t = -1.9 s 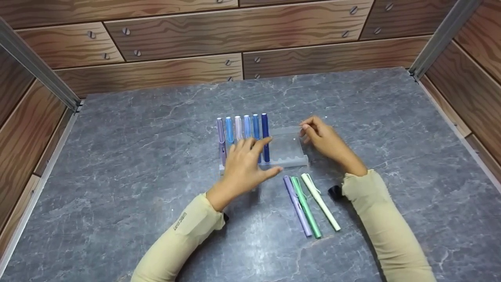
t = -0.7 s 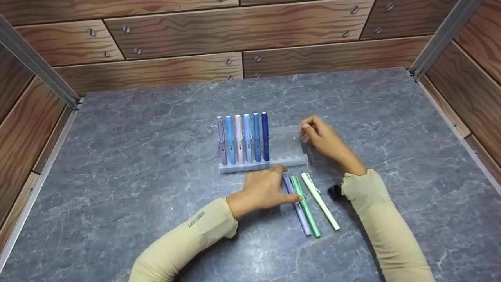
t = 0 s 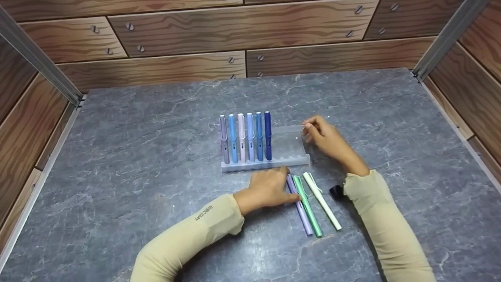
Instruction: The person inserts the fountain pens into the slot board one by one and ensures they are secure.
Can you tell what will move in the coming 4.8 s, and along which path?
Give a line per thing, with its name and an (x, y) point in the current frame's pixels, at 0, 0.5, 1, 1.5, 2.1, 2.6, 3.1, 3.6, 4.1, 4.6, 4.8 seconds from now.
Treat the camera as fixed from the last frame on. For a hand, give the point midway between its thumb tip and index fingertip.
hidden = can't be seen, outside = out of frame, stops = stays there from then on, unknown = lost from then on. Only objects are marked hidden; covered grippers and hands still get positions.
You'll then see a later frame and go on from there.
lavender fountain pen: (300, 205) (299, 205) (299, 205) (293, 199) (289, 190) (287, 175) (281, 159) (277, 148) (277, 144) (276, 139) (276, 138)
left hand: (299, 189) (300, 190) (301, 188) (299, 183) (297, 174) (296, 161) (288, 147) (284, 137) (285, 136) stops

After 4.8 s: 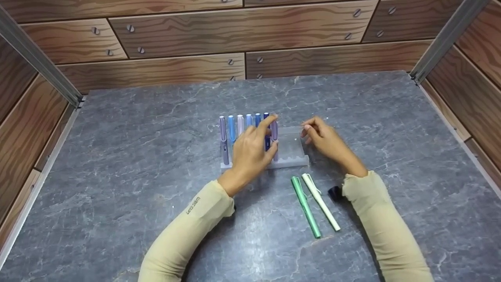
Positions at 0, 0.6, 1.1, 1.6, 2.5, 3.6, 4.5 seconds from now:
left hand: (283, 134) (285, 134) (285, 134) (286, 135) (285, 130) (288, 142) (306, 168)

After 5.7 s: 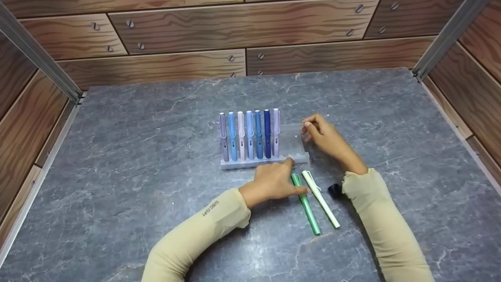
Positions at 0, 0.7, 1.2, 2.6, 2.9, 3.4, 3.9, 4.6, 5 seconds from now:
bright green fountain pen: (306, 204) (306, 204) (306, 204) (304, 209) (304, 209) (299, 210) (295, 210) (294, 209) (296, 202)
left hand: (306, 180) (305, 187) (305, 189) (309, 193) (308, 194) (307, 192) (305, 194) (304, 196) (309, 185)

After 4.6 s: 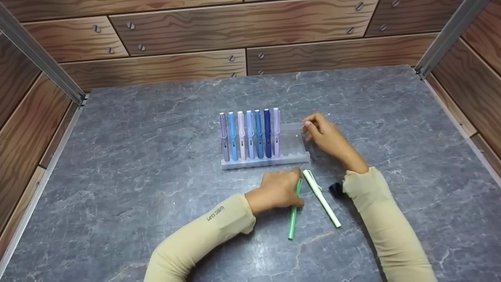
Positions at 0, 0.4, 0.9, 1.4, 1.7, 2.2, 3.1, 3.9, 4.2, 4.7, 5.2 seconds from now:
bright green fountain pen: (295, 208) (296, 202) (296, 192) (295, 176) (292, 169) (290, 158) (287, 140) (284, 135) (283, 135) (285, 135) (287, 137)
left hand: (305, 195) (310, 184) (310, 172) (309, 159) (305, 152) (301, 145) (295, 131) (293, 128) (292, 128) (293, 128) (296, 131)

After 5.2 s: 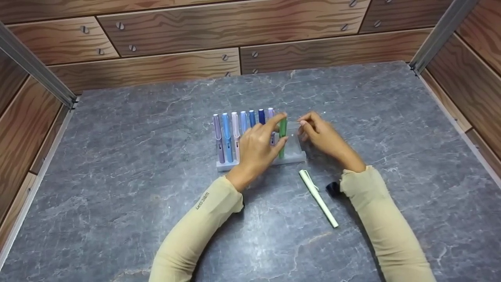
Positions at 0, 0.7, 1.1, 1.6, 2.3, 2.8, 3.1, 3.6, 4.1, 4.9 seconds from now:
left hand: (292, 131) (290, 131) (290, 128) (290, 125) (289, 123) (292, 128) (299, 138) (313, 162) (316, 173) (313, 183)

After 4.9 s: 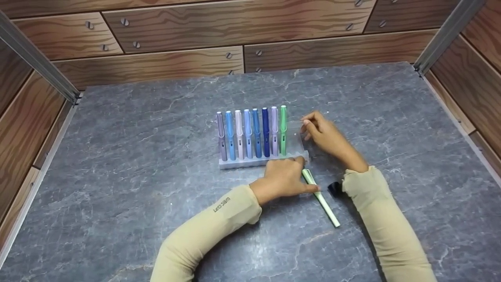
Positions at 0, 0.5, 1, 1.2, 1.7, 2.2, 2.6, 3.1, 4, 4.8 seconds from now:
pale mint fountain pen: (321, 198) (321, 198) (320, 199) (318, 200) (315, 200) (314, 200) (314, 200) (314, 198) (309, 187) (306, 179)
left hand: (315, 182) (317, 183) (317, 182) (315, 184) (314, 186) (312, 185) (310, 186) (311, 185) (315, 173) (312, 166)

